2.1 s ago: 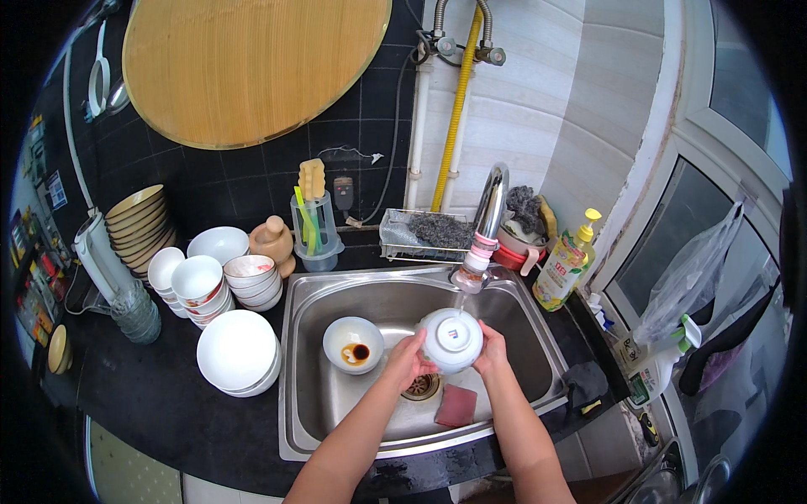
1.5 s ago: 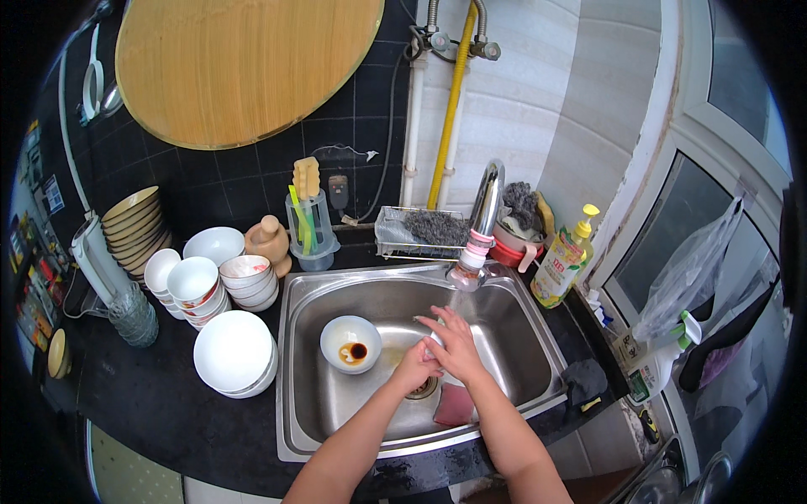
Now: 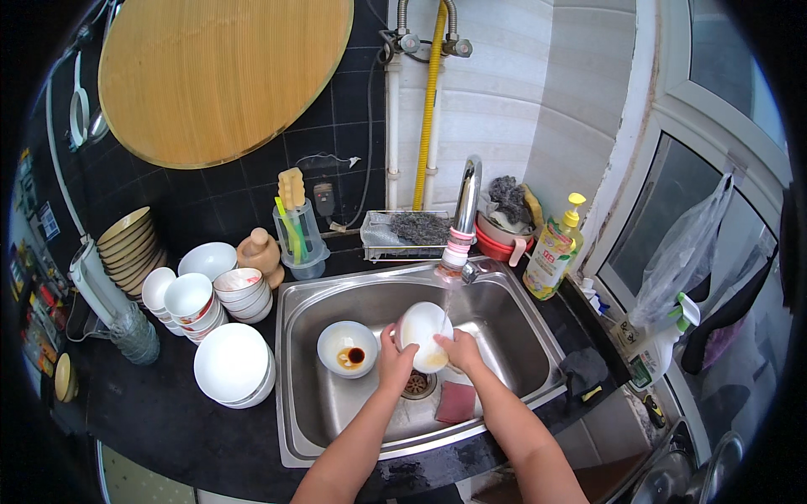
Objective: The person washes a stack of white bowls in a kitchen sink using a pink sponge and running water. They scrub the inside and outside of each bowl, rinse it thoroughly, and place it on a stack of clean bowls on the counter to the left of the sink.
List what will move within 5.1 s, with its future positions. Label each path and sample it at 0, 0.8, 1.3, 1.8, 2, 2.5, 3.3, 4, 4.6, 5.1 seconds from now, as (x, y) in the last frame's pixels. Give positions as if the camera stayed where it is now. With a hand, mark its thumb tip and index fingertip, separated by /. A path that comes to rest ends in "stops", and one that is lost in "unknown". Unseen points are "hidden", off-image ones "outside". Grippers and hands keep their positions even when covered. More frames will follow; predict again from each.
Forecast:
white bowl with green leaf pattern: (424, 336) (417, 330) (415, 330) (423, 338) (435, 349) (420, 340) (413, 334) (418, 335) (432, 328) (436, 332)
left hand: (416, 350)/(393, 328) (419, 352)/(392, 330) (412, 348)/(385, 322) (412, 351)/(394, 324) (419, 361)/(415, 344) (410, 356)/(400, 338) (404, 353)/(391, 333) (401, 350)/(385, 325) (425, 373)/(438, 351) (431, 348)/(432, 350)
right hand: (435, 337)/(447, 341) (427, 341)/(436, 347) (418, 352)/(427, 359) (430, 342)/(446, 343) (440, 328)/(449, 327) (444, 339)/(444, 309) (420, 364)/(415, 357) (421, 350)/(438, 344) (459, 322)/(463, 317) (438, 327)/(452, 310)

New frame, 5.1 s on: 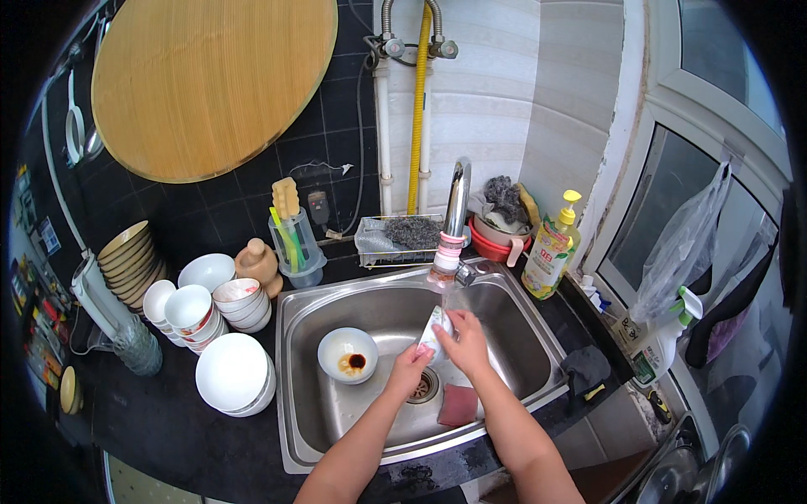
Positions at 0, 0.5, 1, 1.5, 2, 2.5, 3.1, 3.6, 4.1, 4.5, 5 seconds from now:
white bowl with green leaf pattern: (435, 335) (448, 339) (419, 322) (419, 337) (406, 335) (423, 356) (375, 338) (342, 345) (228, 324) (231, 359) (238, 369)
left hand: (431, 351)/(432, 353) (430, 352)/(434, 351) (390, 334)/(408, 324) (401, 337)/(405, 341) (393, 356)/(394, 341) (407, 346)/(403, 344) (375, 366)/(363, 322) (328, 358)/(310, 320) (200, 331)/(206, 330) (202, 362)/(202, 351) (214, 372)/(202, 366)
right hand: (437, 330)/(451, 312) (467, 305)/(454, 312) (451, 315)/(438, 314) (423, 351)/(422, 339) (454, 317)/(449, 317) (449, 330)/(450, 322) (433, 358)/(435, 347) (431, 365)/(432, 352) (433, 365)/(433, 352) (426, 369)/(422, 356) (388, 361)/(398, 362)

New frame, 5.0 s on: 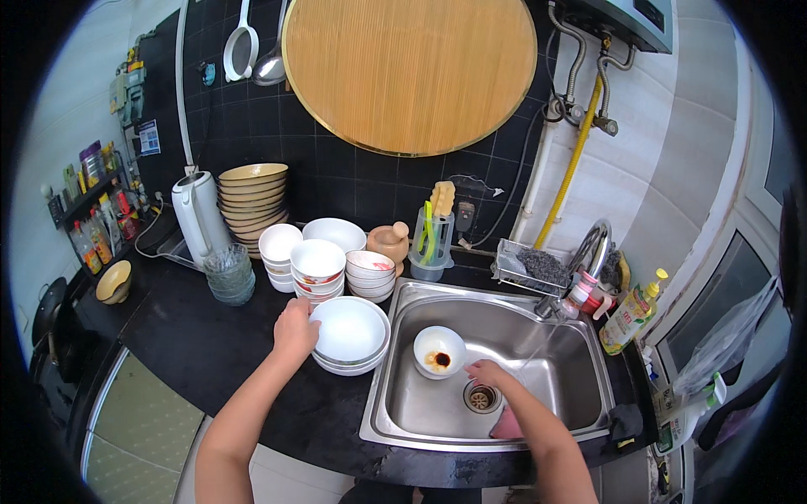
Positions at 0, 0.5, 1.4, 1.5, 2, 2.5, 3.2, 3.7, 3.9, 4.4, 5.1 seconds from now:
white bowl with pink patterned band: (439, 352) (444, 355) (515, 367) (512, 372) (521, 371) (520, 362) (523, 357) (527, 351) (515, 343) (521, 345) (519, 349)
left hand: (317, 325)/(308, 316) (319, 313)/(307, 298) (473, 347)/(475, 343) (486, 352)/(485, 349) (502, 359)/(501, 357) (509, 388)/(509, 378) (511, 377)/(508, 369) (508, 356)/(511, 352) (498, 346)/(501, 342) (498, 344)/(506, 344) (501, 347)/(486, 349)
right hand: (463, 369)/(469, 373) (468, 361)/(470, 364) (526, 379)/(525, 382) (527, 380)/(527, 380) (527, 380)/(526, 378) (538, 361)/(536, 369) (508, 355)/(531, 333) (546, 338)/(531, 338) (523, 344)/(525, 337) (543, 340)/(528, 343) (513, 362)/(517, 355)

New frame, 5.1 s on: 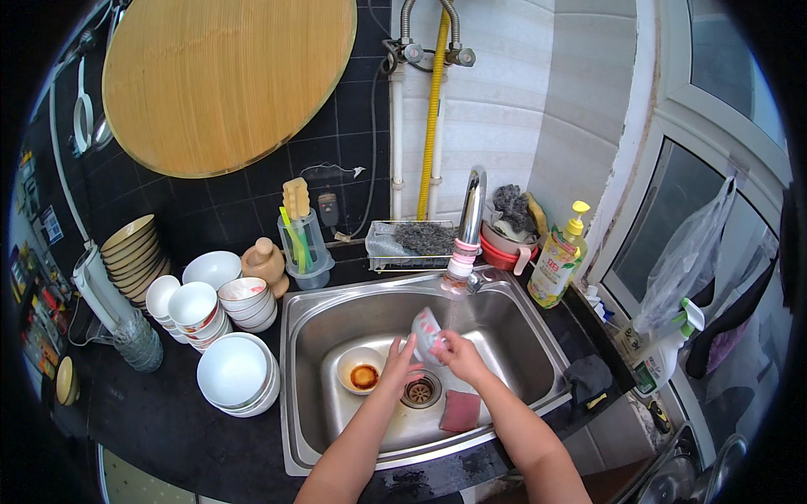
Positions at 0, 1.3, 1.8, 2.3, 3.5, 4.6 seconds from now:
white bowl with pink patterned band: (429, 338) (433, 353) (422, 339) (430, 356) (446, 372) (436, 353)
left hand: (413, 337)/(404, 341) (414, 340)/(406, 338) (407, 342)/(392, 328) (419, 350)/(409, 343) (425, 376)/(434, 364) (417, 345)/(413, 345)
right hand: (434, 349)/(437, 339) (439, 349)/(459, 318) (433, 349)/(452, 343) (445, 346)/(454, 340) (433, 348)/(437, 333) (421, 371)/(417, 349)

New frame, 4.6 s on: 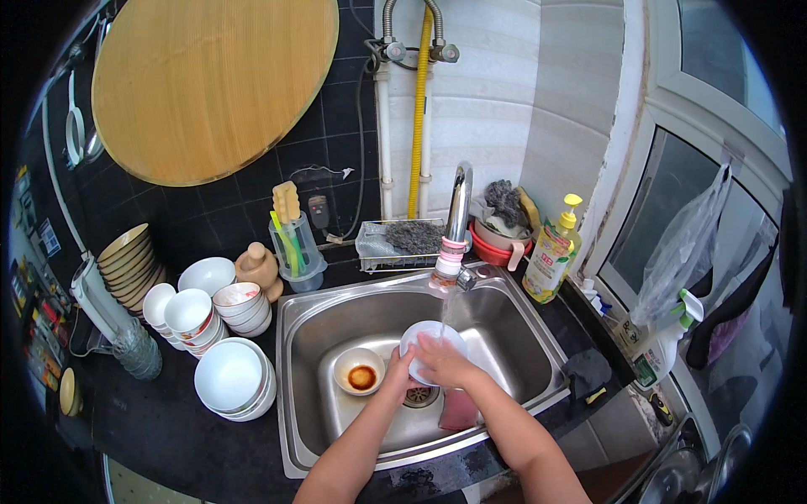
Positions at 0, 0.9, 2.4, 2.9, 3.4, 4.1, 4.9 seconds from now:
white bowl with pink patterned band: (432, 352) (425, 347) (426, 345) (421, 342) (437, 358) (421, 349) (379, 345)
left hand: (412, 345)/(410, 345) (393, 333)/(402, 341) (412, 353)/(405, 337) (402, 357)/(393, 329) (413, 357)/(427, 362) (421, 355)/(402, 332) (343, 369)/(345, 328)
right hand: (418, 370)/(413, 349) (436, 335)/(431, 337) (426, 364)/(425, 345) (438, 346)/(461, 307) (467, 343)/(464, 345) (433, 353)/(430, 351) (416, 336)/(418, 327)

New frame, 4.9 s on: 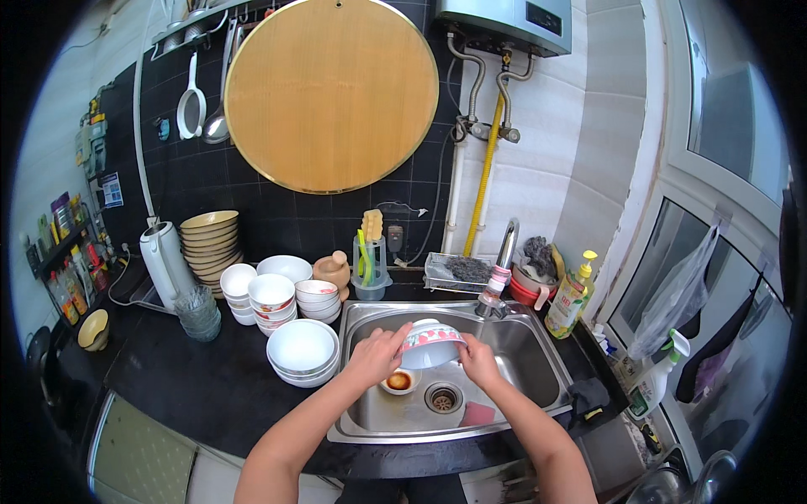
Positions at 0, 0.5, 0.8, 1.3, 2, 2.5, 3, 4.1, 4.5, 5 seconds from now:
white bowl with pink patterned band: (430, 344) (418, 323) (413, 333) (406, 339) (368, 326) (299, 334) stops
small white bowl with sauce residue: (398, 379) (398, 379) (398, 379) (398, 379) (398, 379) (398, 379) (398, 379) (466, 368) stops
left hand: (400, 356)/(410, 323) (379, 335)/(392, 302) (373, 346)/(386, 317) (371, 349)/(383, 322) (331, 321)/(334, 302) (274, 326)/(271, 318) (275, 333)/(268, 324) (414, 338)/(416, 330) (431, 355)/(432, 350) (440, 367)/(443, 362)
right hand: (458, 343)/(459, 337) (455, 334)/(458, 317) (448, 345)/(450, 329) (444, 351)/(445, 336) (403, 324)/(410, 325) (340, 330)/(339, 313) (340, 332)/(341, 329) (485, 373)/(484, 373) (481, 378)/(478, 385) (483, 376)/(482, 383)

